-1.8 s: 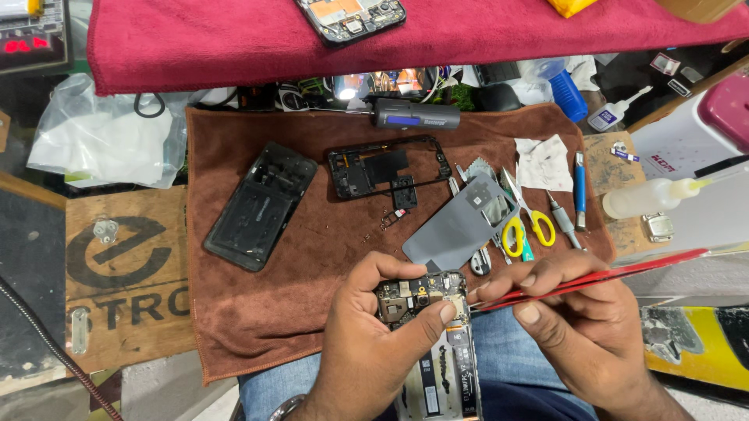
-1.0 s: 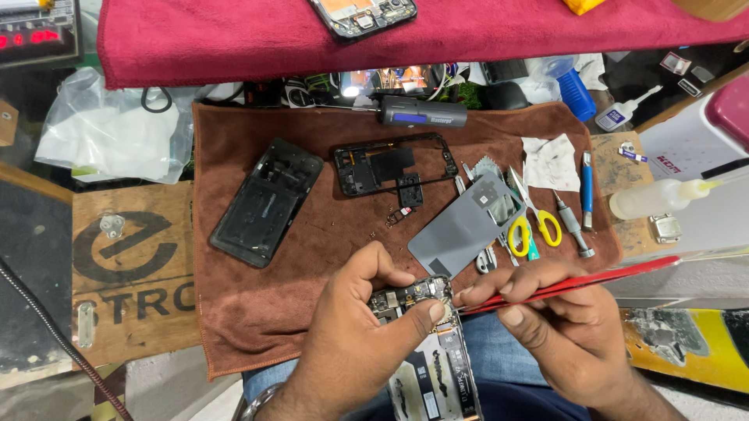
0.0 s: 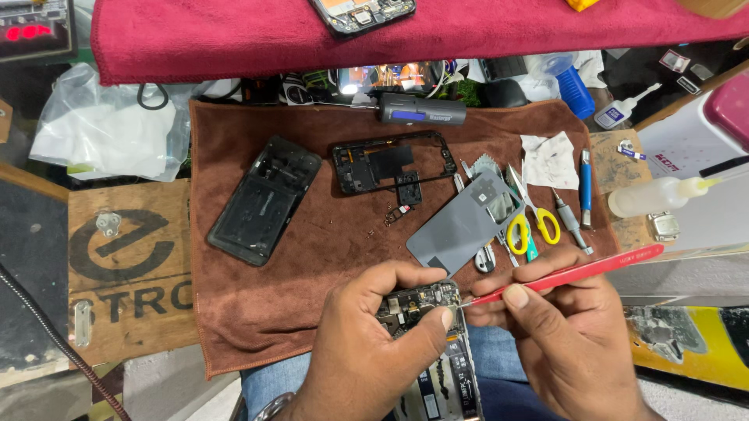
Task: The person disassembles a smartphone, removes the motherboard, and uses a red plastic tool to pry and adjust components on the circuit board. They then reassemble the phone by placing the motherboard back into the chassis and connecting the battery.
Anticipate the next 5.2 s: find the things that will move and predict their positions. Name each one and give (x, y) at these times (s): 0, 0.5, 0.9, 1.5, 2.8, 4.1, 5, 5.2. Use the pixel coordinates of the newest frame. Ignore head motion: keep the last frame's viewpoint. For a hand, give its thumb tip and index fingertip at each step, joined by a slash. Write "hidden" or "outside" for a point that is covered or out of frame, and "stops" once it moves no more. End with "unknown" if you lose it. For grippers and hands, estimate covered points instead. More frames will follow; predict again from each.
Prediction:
red tweezers: (564, 277) (596, 285) (610, 312) (608, 330) (597, 341) (590, 324) (560, 287) (557, 291)
left hand: (450, 318)/(444, 287) (453, 330)/(449, 301) (455, 341)/(450, 311) (453, 333)/(448, 308) (447, 315)/(449, 298) (442, 304)/(441, 289) (438, 302)/(438, 289) (436, 299)/(437, 287)
right hand: (521, 293)/(523, 275) (524, 312)/(532, 290) (524, 329)/(535, 310) (532, 335)/(551, 314) (510, 334)/(537, 318) (508, 321)/(530, 306) (516, 307)/(524, 283) (512, 315)/(523, 290)

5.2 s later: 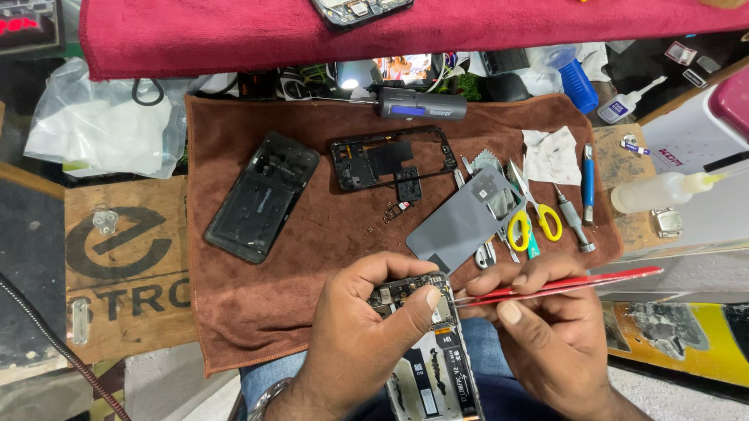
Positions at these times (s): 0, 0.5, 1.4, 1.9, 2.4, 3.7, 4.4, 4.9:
opened smartphone chassis with motherboard: (426, 351) (426, 351) (421, 352) (418, 354) (413, 348) (416, 340) stops
red tweezers: (559, 287) (557, 285) (551, 286) (549, 292) (529, 347) (488, 364) (485, 363) (502, 363)
left hand: (436, 295)/(436, 282) (436, 294)/(434, 283) (433, 295)/(430, 281) (441, 304)/(427, 282) (425, 290)/(419, 264) (426, 279)/(421, 260) stops
right hand: (513, 311)/(525, 286) (504, 306)/(518, 288) (497, 307)/(508, 286) (492, 313)/(508, 296) (488, 338)/(512, 328) (454, 335)/(479, 341) (451, 328)/(477, 343) (457, 335)/(485, 342)

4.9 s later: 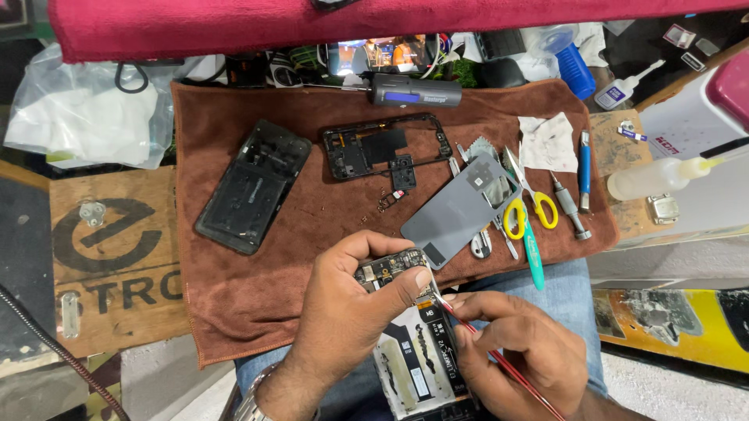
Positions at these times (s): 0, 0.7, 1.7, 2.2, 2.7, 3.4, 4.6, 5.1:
red tweezers: (497, 357) (486, 359) (480, 362) (532, 357) (525, 324) (509, 342) (527, 310) (519, 293)
left hand: (423, 274)/(417, 256) (427, 277)/(412, 256) (424, 278)/(411, 257) (427, 279)/(413, 255) (430, 291)/(414, 265) stops
right hand: (452, 329)/(480, 336) (446, 328)/(472, 334) (441, 327)/(468, 341) (474, 309)/(473, 302) (440, 313)/(439, 314) (434, 327)/(437, 310) (445, 309)/(442, 314) (438, 307)/(446, 318)

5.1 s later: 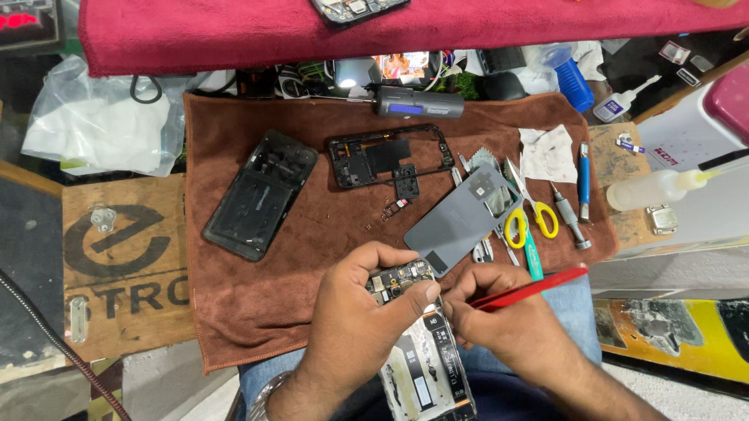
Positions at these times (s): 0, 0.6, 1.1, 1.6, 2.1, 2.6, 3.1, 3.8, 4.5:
opened smartphone chassis with motherboard: (419, 346) (419, 342) (423, 344) (449, 323) (440, 277) (432, 262) (405, 277) (396, 283) (408, 298)
red tweezers: (524, 291) (539, 340) (544, 373) (558, 202) (552, 194) (546, 185) stops
left hand: (434, 289)/(421, 266) (435, 281)/(423, 260) (438, 280)/(422, 258) (446, 311)/(447, 255) (440, 286)/(439, 241) (427, 271)/(429, 238) (393, 265)/(393, 240) (395, 259)/(395, 238) (407, 255)/(396, 231)
right hand: (443, 306)/(452, 317) (463, 352)/(476, 360) (479, 396)/(496, 395) (531, 232)/(528, 214) (516, 202)/(530, 198) outside (275, 62)/(226, 66) (427, 197)/(429, 179) (261, 217)/(282, 156)

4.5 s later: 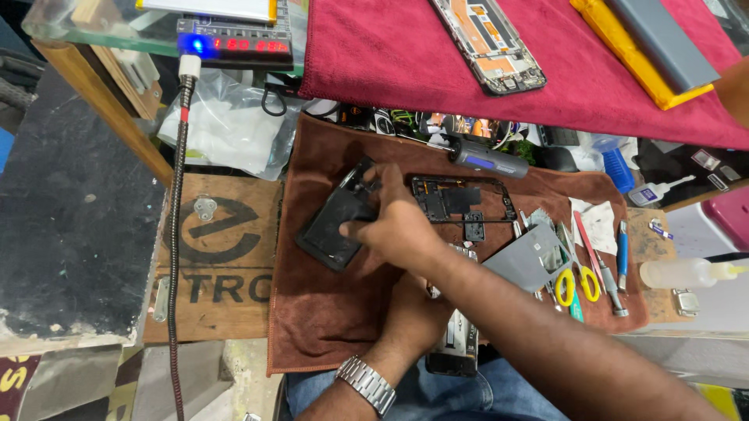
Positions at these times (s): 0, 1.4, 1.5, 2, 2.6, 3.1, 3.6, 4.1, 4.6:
opened smartphone chassis with motherboard: (454, 327) (456, 283) (450, 279) (449, 285) (456, 287) (443, 279) (456, 285) (443, 303) (445, 287)
black phone battery: (341, 225) (486, 275) (480, 282) (465, 294) (461, 295) (447, 290) (456, 294) (442, 304) (446, 295)
left hand: (459, 287)/(447, 264) (436, 253)/(464, 244) (442, 256)/(463, 247) (428, 253)/(467, 257) (433, 264)/(468, 273) (410, 247)/(464, 255) (422, 249)/(474, 264) (441, 263)/(457, 259) (443, 290)/(452, 261)
right hand: (341, 232)/(363, 181) (491, 294)/(497, 264) (472, 302)/(486, 274) (451, 312)/(476, 279) (439, 312)/(474, 281) (442, 340)/(456, 264) (440, 331)/(467, 279) (388, 243)/(384, 223) (346, 223)/(335, 210)

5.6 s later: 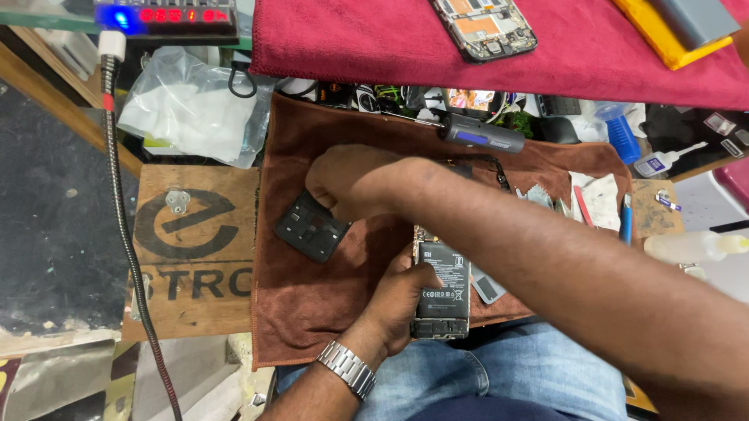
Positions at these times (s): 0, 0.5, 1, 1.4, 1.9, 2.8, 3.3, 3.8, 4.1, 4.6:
opened smartphone chassis with motherboard: (441, 274) (434, 266) (434, 271) (452, 289) (448, 291) (452, 301) (455, 311) stops
black phone battery: (444, 282) (435, 274) (434, 283) (449, 302) (447, 303) (450, 313) (452, 325) stops
small silver metal shield plate: (371, 192) (456, 168) (502, 207) (546, 244) (510, 258) (483, 263) (469, 267) (470, 267) (468, 272) (465, 281)
left hand: (439, 280)/(450, 248) (429, 265)/(444, 236) (428, 269)/(446, 242) (448, 291)/(469, 272) (445, 291)/(465, 274) (453, 296)/(460, 235) (459, 278)/(481, 261) (460, 273)/(476, 276) (463, 276)/(476, 280) (461, 267)/(457, 284)
right hand: (341, 208)/(336, 201) (461, 172)/(460, 157) (470, 245)/(471, 240) (524, 253)/(520, 239) (507, 273)/(503, 239) (484, 278)/(488, 255) (478, 280)/(478, 260) (476, 281)/(485, 252) (470, 279)/(465, 256) (462, 282)/(457, 260)

